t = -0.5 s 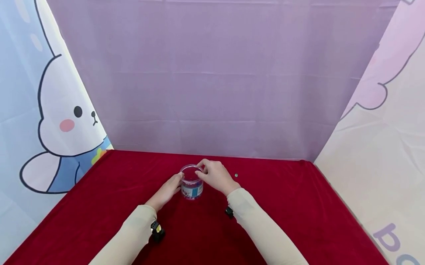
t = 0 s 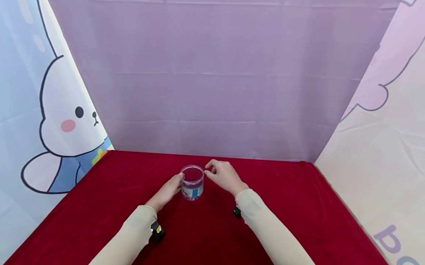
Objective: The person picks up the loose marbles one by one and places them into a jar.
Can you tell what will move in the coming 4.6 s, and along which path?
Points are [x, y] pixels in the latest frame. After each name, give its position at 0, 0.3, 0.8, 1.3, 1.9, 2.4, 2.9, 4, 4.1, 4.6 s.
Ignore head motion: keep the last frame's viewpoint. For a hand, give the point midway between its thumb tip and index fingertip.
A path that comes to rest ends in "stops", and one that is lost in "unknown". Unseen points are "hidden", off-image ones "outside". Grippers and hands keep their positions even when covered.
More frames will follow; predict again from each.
right hand: [204, 171] [214, 172] [225, 176] [231, 179] [235, 178] stops

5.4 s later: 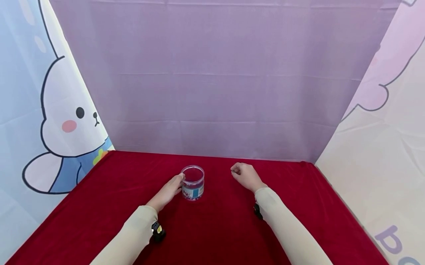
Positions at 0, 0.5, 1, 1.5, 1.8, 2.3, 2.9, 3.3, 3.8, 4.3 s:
pale green glass marble: [232, 171] [225, 167] [214, 165] [203, 166] [198, 168] [195, 171] hidden hidden hidden hidden
right hand: [230, 173] [223, 170] [211, 168] [200, 169] [195, 171] [192, 174] [195, 174] [199, 175] [206, 178] unknown

